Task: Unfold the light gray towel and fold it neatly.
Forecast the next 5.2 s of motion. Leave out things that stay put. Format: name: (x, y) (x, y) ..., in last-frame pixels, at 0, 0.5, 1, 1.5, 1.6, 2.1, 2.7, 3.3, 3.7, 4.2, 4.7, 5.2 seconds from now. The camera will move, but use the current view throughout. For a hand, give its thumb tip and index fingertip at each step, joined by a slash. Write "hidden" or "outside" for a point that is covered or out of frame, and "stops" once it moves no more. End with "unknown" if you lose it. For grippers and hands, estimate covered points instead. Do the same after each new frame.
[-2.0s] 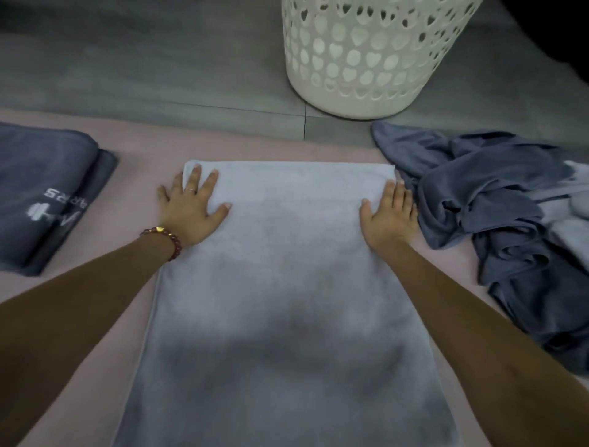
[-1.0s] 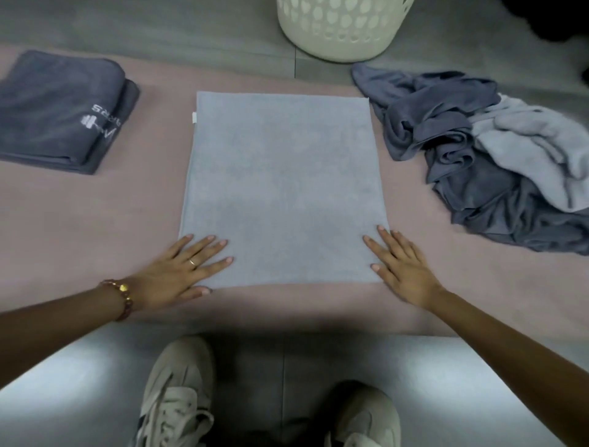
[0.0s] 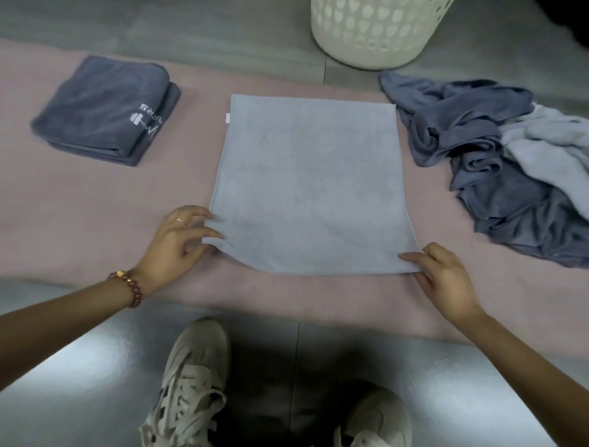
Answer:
light gray towel: (311, 186) (308, 195) (308, 210) (305, 193) (306, 194) (309, 193) (310, 187) (308, 185) (305, 186) (309, 187) stops
left hand: (209, 240)/(220, 236) (223, 224)/(214, 237) (208, 188)/(208, 199) (230, 134)/(226, 146) (233, 136)/(230, 146) (228, 129)/(225, 142) (220, 164)/(212, 162) (217, 186)/(206, 177) (214, 190)/(202, 175) (274, 215)/(277, 187) (265, 166)/(261, 143) (259, 156)/(253, 135)
right hand: (418, 269)/(408, 253) (409, 281)/(412, 277) (412, 240)/(391, 236) (398, 156)/(406, 169) (399, 156)/(401, 168) (405, 151)/(407, 157) (403, 189)/(409, 192) (406, 206)/(414, 194) (403, 219)/(404, 199) (325, 223)/(331, 202) (370, 170)/(387, 151) (398, 160)/(408, 160)

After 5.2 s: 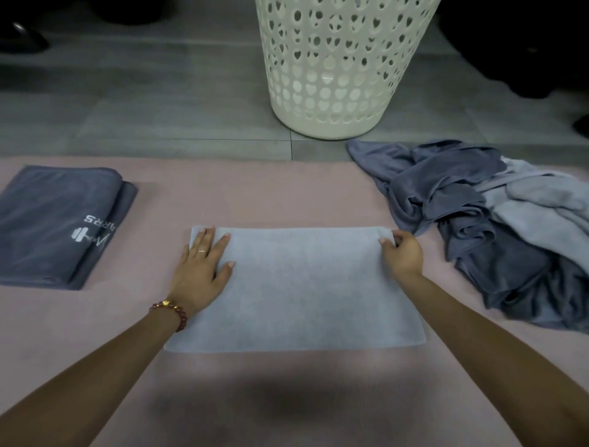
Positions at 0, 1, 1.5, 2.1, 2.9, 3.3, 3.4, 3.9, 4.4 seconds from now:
light gray towel: (296, 289) (295, 289) (263, 276) (259, 288) (261, 286) (258, 287) (258, 285) (245, 288) (248, 290)
left hand: (231, 261)/(223, 232) (264, 315)/(260, 283) (205, 259)/(228, 266) (256, 261)/(246, 266) (237, 249)/(244, 243) (239, 255)/(250, 251) (249, 255)/(253, 267) (238, 302)/(231, 314) (253, 323)/(230, 308)
right hand: (386, 237)/(395, 233) (388, 305)/(395, 300) (257, 278)/(243, 261) (277, 317)/(288, 286) (277, 225)/(283, 222) (283, 221)/(290, 225) (287, 219)/(289, 215) (250, 226)/(249, 221) (246, 245)/(250, 228)

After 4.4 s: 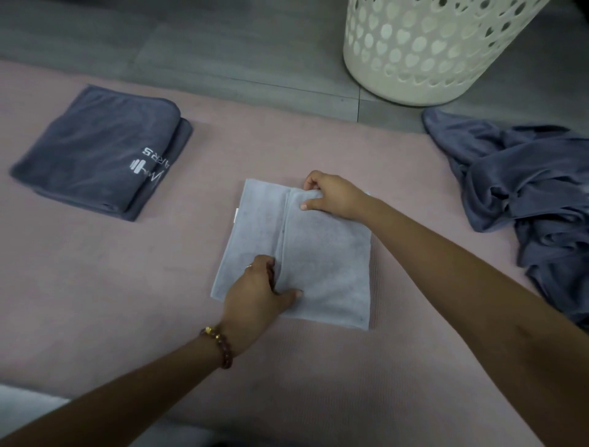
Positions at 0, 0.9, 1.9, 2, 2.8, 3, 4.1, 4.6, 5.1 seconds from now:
light gray towel: (296, 254) (281, 246) (293, 247) (292, 248) (290, 245) (290, 245) (289, 250) (109, 89) (131, 150)
left hand: (300, 289)/(278, 269) (235, 277)/(221, 252) (242, 274)/(246, 261) (241, 273)/(243, 261) (270, 252)/(281, 221) (269, 250)/(269, 214) (250, 267)/(248, 243) (8, 90)/(10, 52) (29, 151)/(36, 135)
right hand: (300, 207)/(305, 190) (286, 193)/(294, 176) (343, 190)/(341, 197) (344, 187)/(344, 198) (285, 320)/(288, 269) (289, 330)/(279, 286) (325, 249)/(314, 212) (129, 99)/(140, 48) (131, 147)/(139, 107)

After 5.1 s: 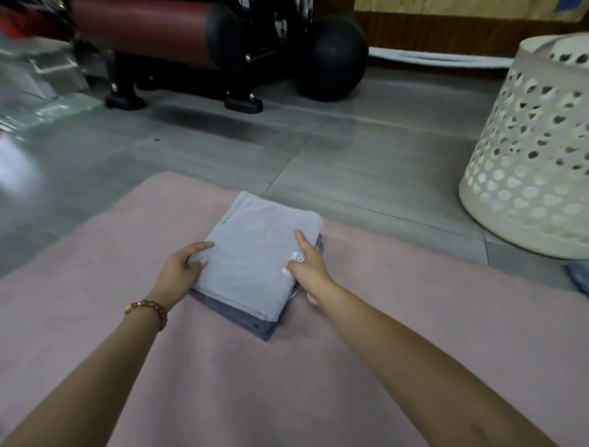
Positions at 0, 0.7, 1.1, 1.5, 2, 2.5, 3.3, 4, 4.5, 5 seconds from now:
light gray towel: (256, 255) (335, 308) stops
left hand: (203, 261)/(212, 247) (324, 278)/(321, 255) outside outside outside outside outside outside outside outside
right hand: (284, 269)/(293, 232) (407, 342)/(386, 319) outside outside outside outside outside outside outside outside

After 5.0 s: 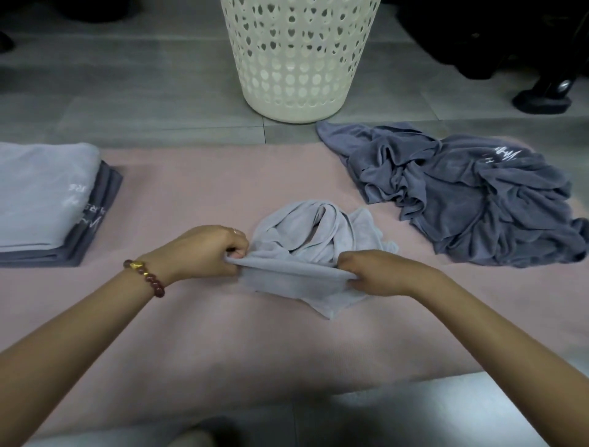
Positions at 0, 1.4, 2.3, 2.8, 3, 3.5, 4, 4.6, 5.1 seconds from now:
light gray towel: (306, 256) (278, 257) (315, 214) (301, 239) (301, 239) (309, 213) (324, 273) (320, 259) (328, 248)
left hand: (234, 269)/(230, 259) (183, 209)/(186, 194) (194, 179)/(181, 128) (191, 224)/(198, 183) (196, 213)/(211, 191) (191, 150)/(199, 165) (282, 299)/(269, 259) (281, 247)/(281, 249) (260, 168)/(264, 181)
right hand: (351, 282)/(344, 286) (358, 258)/(320, 252) (402, 145)/(390, 177) (368, 278)/(363, 245) (371, 267)/(364, 245) (434, 177)/(436, 178) (355, 307)/(383, 281) (358, 233)/(359, 225) (389, 215)/(380, 226)

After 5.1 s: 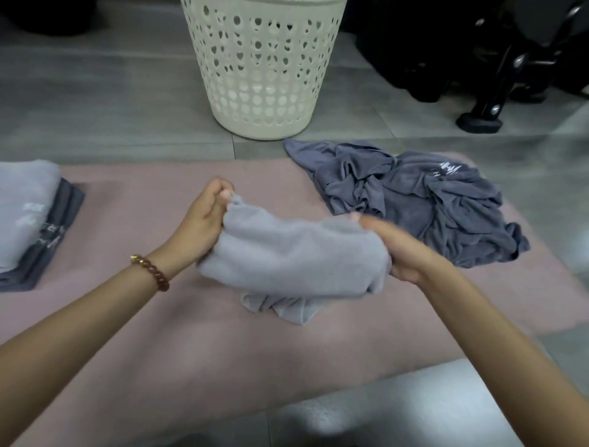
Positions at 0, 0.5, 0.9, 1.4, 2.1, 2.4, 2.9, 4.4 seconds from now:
light gray towel: (294, 258) (276, 349) (254, 100) (224, 78) (259, 248) (254, 257) (243, 119) (250, 289)
left hand: (228, 185)/(231, 197) (243, 348)/(222, 364) (181, 12)/(177, 28) (171, 62)/(167, 54) (213, 294)/(210, 260) (211, 305)/(169, 307) (168, 98)/(143, 77) (198, 324)/(197, 337)
right hand: (345, 226)/(340, 235) (306, 362)/(296, 369) (332, 24)/(331, 36) (335, 31)/(351, 47) (324, 249)/(331, 250) (314, 249)/(324, 246) (336, 73)/(327, 82) (313, 283)/(320, 301)

